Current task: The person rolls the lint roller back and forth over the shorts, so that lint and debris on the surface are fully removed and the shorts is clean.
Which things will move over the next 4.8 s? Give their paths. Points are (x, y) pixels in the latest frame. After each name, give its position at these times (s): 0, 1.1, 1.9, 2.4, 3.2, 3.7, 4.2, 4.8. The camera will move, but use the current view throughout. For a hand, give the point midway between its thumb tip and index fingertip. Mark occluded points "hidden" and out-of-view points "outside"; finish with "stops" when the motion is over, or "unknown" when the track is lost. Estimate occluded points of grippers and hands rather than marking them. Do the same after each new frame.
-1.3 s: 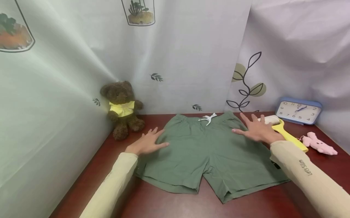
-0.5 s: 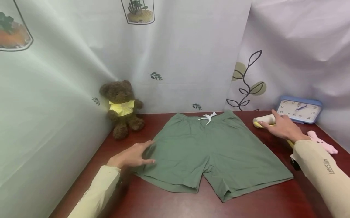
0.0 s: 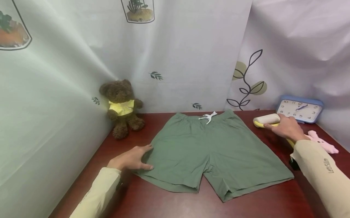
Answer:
yellow lint roller: (277, 125) (275, 123) (248, 121) (227, 120) (184, 125) (186, 125) (197, 125) (208, 125)
right hand: (274, 120) (272, 122) (244, 118) (221, 118) (179, 125) (180, 125) (192, 125) (202, 125)

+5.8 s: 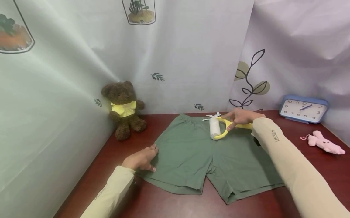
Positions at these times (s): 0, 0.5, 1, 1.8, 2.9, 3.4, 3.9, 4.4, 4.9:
yellow lint roller: (229, 125) (247, 125) (262, 124) (266, 116) (176, 142) (182, 143) (195, 143) (212, 143) (221, 143)
right hand: (223, 124) (243, 125) (258, 124) (259, 117) (172, 142) (178, 143) (192, 143) (210, 143) (219, 143)

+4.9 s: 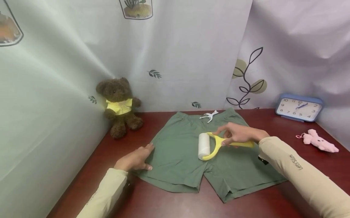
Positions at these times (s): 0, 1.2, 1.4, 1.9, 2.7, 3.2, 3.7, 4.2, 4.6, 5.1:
yellow lint roller: (219, 142) (259, 142) (266, 142) (287, 143) (282, 136) (221, 145) (176, 162) (170, 164) (177, 163) (199, 165)
right hand: (217, 142) (257, 141) (264, 141) (287, 142) (278, 136) (217, 146) (169, 163) (163, 166) (170, 165) (194, 166)

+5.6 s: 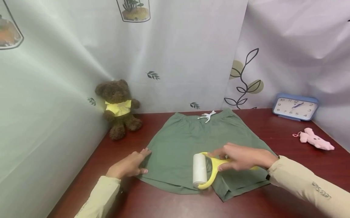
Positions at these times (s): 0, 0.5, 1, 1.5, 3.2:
yellow lint roller: (216, 164) (225, 164) (239, 163) (269, 160) (299, 134)
right hand: (211, 165) (220, 165) (235, 163) (265, 160) (294, 133)

